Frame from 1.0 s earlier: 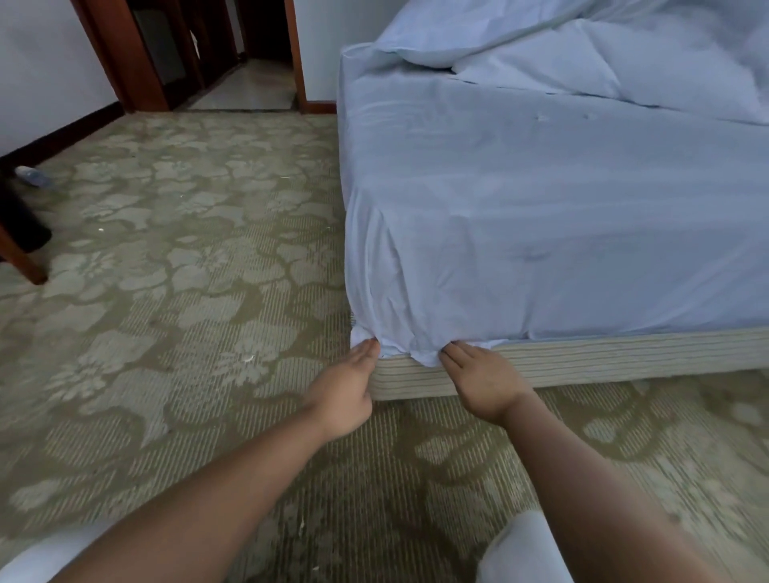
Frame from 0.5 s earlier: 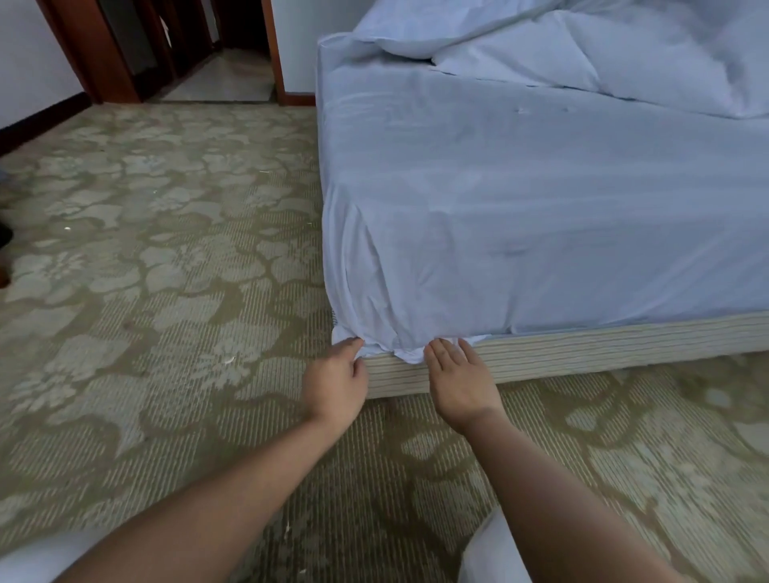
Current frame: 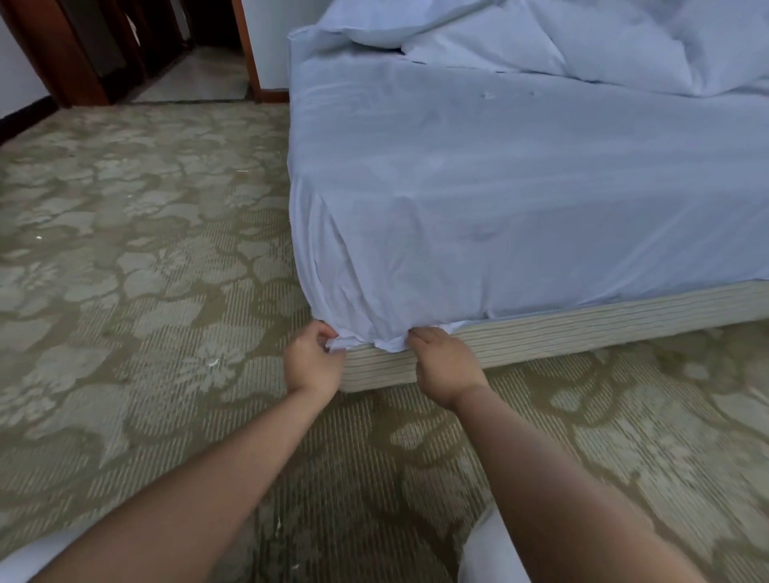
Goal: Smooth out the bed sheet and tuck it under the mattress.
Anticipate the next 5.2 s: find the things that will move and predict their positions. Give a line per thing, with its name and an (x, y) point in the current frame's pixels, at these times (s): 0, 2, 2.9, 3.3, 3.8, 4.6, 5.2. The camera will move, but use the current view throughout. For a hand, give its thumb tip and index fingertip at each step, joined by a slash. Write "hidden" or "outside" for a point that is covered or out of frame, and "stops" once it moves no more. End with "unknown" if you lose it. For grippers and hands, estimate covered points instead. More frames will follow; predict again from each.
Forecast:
white bed sheet: (517, 174) (513, 175) (503, 172) (522, 179) (562, 175) (565, 142) (506, 98)
left hand: (337, 346)/(339, 338) (322, 320)/(343, 323) (336, 319)/(351, 311) (382, 341)/(382, 316) (370, 258)/(377, 255) (456, 133)/(444, 115) (630, 111)/(603, 115)
right hand: (422, 356)/(406, 333) (405, 354)/(394, 342) (404, 325)/(399, 324) (419, 330)/(408, 324) (443, 264)/(434, 272) (540, 133)/(546, 132) (671, 143)/(680, 130)

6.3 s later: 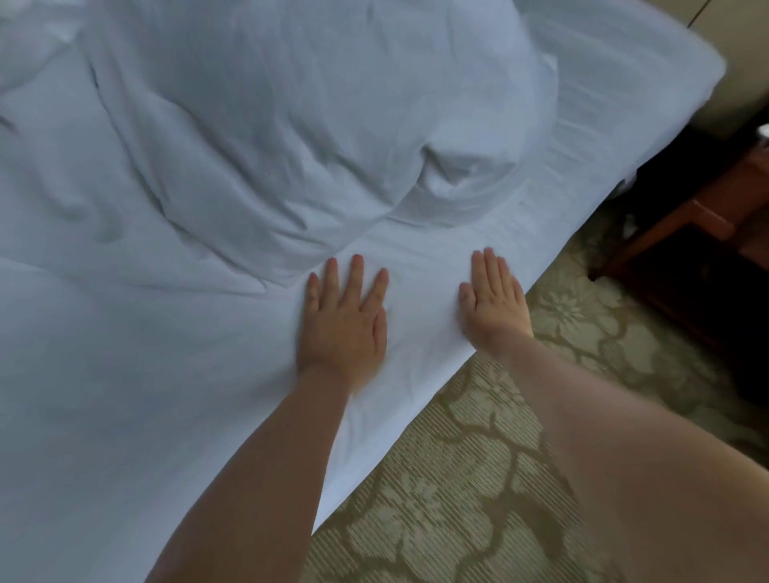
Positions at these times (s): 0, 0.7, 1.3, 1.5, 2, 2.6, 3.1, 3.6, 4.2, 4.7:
white bed sheet: (264, 337) (433, 269) (586, 115) (597, 90) (595, 56) (584, 58) (587, 34) (584, 24) (556, 1) outside
left hand: (380, 309)/(375, 273) (521, 257)/(501, 244) (583, 192)/(558, 159) (596, 179)/(567, 143) (614, 166)/(568, 154) (650, 142)/(630, 100) (671, 107)/(644, 67) (667, 86)/(635, 47) (644, 49)/(623, 16) (635, 15)/outside
right hand: (466, 283)/(477, 250) (537, 226)/(537, 201) (592, 173)/(587, 154) (597, 165)/(595, 142) (619, 127)/(616, 108) (651, 110)/(648, 98) (662, 79)/(660, 67) (658, 50)/(651, 40) (636, 22)/(639, 12) (626, 7)/(628, 8)

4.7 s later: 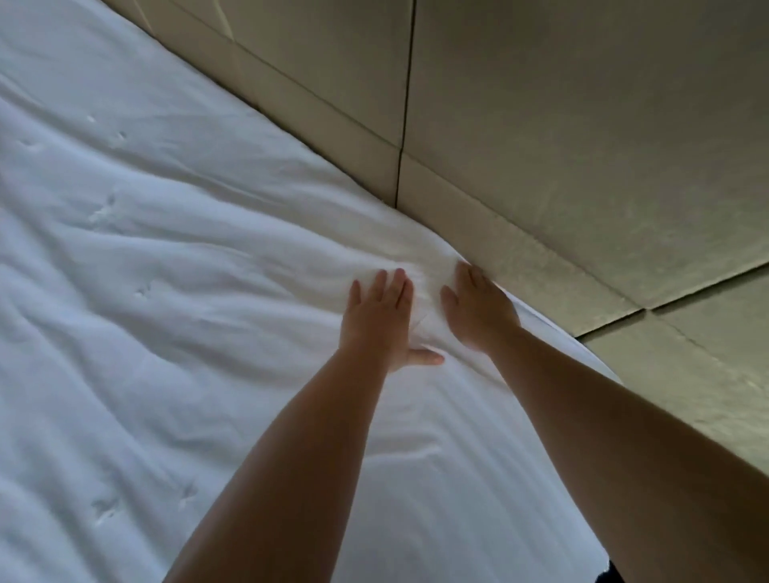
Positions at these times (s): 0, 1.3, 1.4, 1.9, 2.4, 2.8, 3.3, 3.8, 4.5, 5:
white bed sheet: (216, 337) (243, 294) (249, 293) (246, 298) (254, 334) (279, 360) (323, 368) (349, 359) (284, 429) (233, 484)
left hand: (443, 353)/(407, 270) (423, 306)/(404, 217) (426, 304)/(408, 216) (425, 303)/(409, 220) (443, 370)/(422, 273) (508, 456)/(513, 344) (525, 457)/(540, 333) (549, 432)/(550, 319) (473, 564)/(476, 419) outside/(428, 518)
right hand: (446, 287)/(464, 261) (479, 264)/(470, 268) (482, 288)/(474, 286) (445, 281)/(444, 256) (473, 345)/(497, 304) (540, 401)/(572, 362) (554, 389)/(586, 355) (555, 371)/(583, 345) (530, 502)/(560, 447) (541, 559)/(534, 518)

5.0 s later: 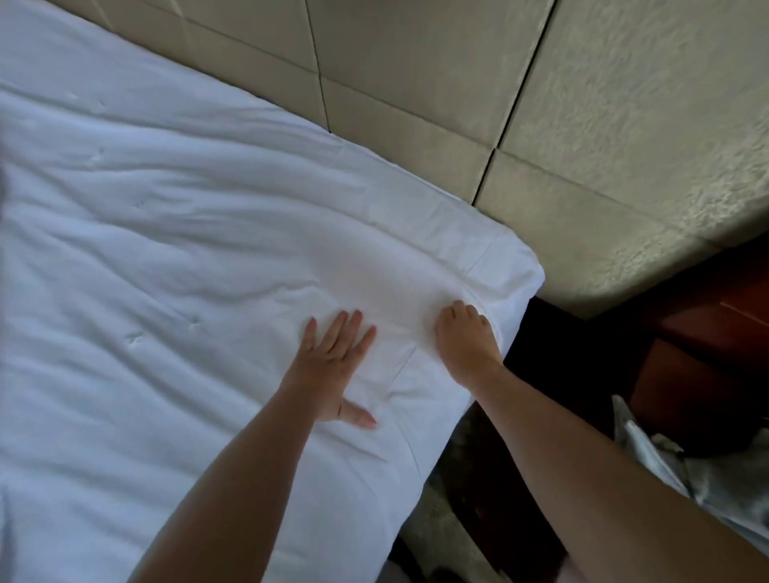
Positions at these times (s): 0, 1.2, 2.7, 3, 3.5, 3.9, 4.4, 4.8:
white bed sheet: (222, 295) (201, 378) (208, 462) (211, 480) (216, 502) (204, 514) (201, 530) (190, 546)
left hand: (381, 415)/(368, 318) (338, 486)/(341, 483) outside/(258, 554) outside/(264, 574) outside outside outside outside
right hand: (450, 333)/(445, 312) (372, 468)/(372, 416) (348, 506)/(341, 499) (346, 510)/(358, 508) outside/(356, 556) (336, 558)/(318, 551) outside outside

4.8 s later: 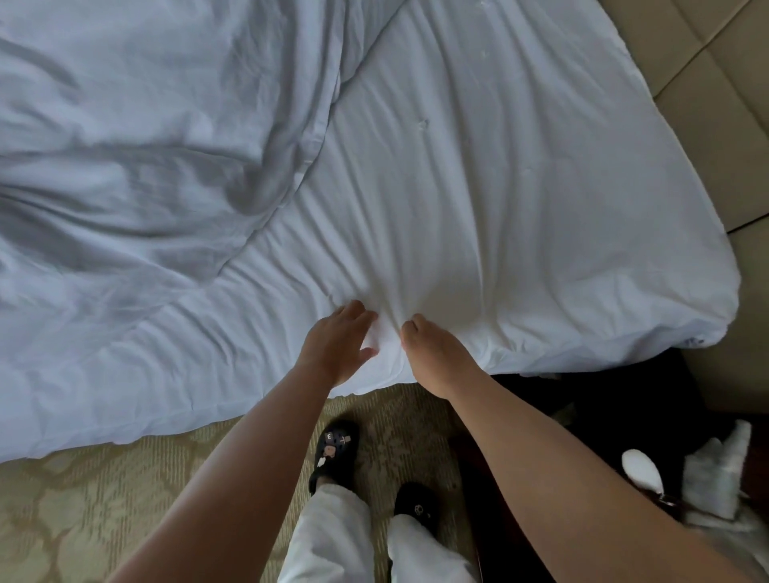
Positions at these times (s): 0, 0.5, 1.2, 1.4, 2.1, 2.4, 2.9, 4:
white bed sheet: (415, 234) (414, 236) (406, 221) (407, 215) (403, 215) stops
left hand: (380, 342)/(377, 305) (343, 330)/(336, 298) (341, 249)/(329, 282) (335, 270)/(326, 284) (339, 275)/(320, 296) (332, 255)/(319, 273) (304, 250)/(298, 264) (299, 310)/(295, 320)
right hand: (417, 342)/(404, 332) (399, 333)/(419, 322) (350, 312)/(353, 320) (342, 313)/(347, 324) (351, 289)/(368, 303) (366, 300)/(379, 306) (365, 279)/(378, 288) (373, 290)/(378, 300)

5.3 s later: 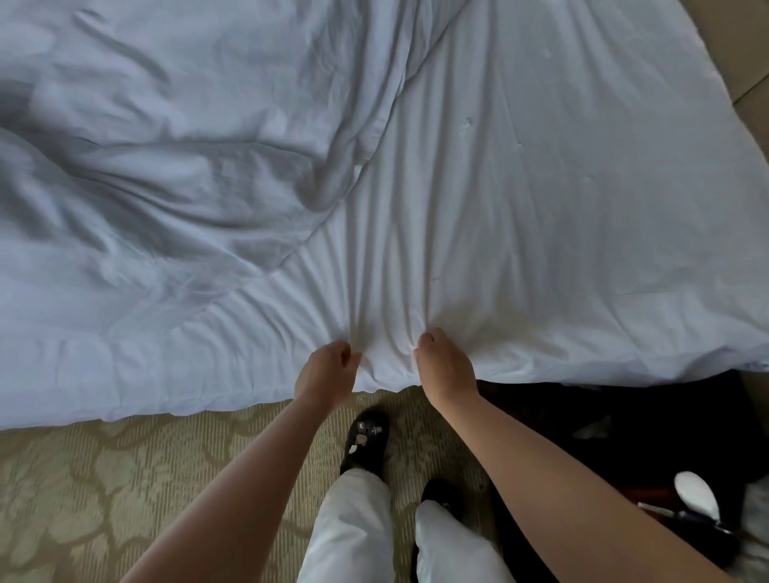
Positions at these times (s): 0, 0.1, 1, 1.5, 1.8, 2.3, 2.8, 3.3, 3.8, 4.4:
white bed sheet: (457, 228) (455, 232) (440, 243) (438, 245) (435, 248) (427, 246) (457, 214) (303, 204) stops
white duvet: (192, 144) (192, 144) (192, 144) (192, 144) (192, 144) (192, 144) (192, 144) (192, 144) outside outside
left hand: (354, 351)/(348, 370) (363, 357)/(355, 376) (353, 374)/(347, 393) (348, 368)/(342, 367) (328, 375)/(327, 364) (330, 365)/(331, 381) (291, 364)/(286, 351) outside outside outside
right hand: (434, 353)/(424, 348) (430, 356)/(425, 350) (405, 351)/(407, 351) (419, 412)/(404, 391) (421, 407)/(407, 394) (426, 418)/(411, 409) (381, 350)/(374, 349) (179, 288)/(191, 268) outside outside

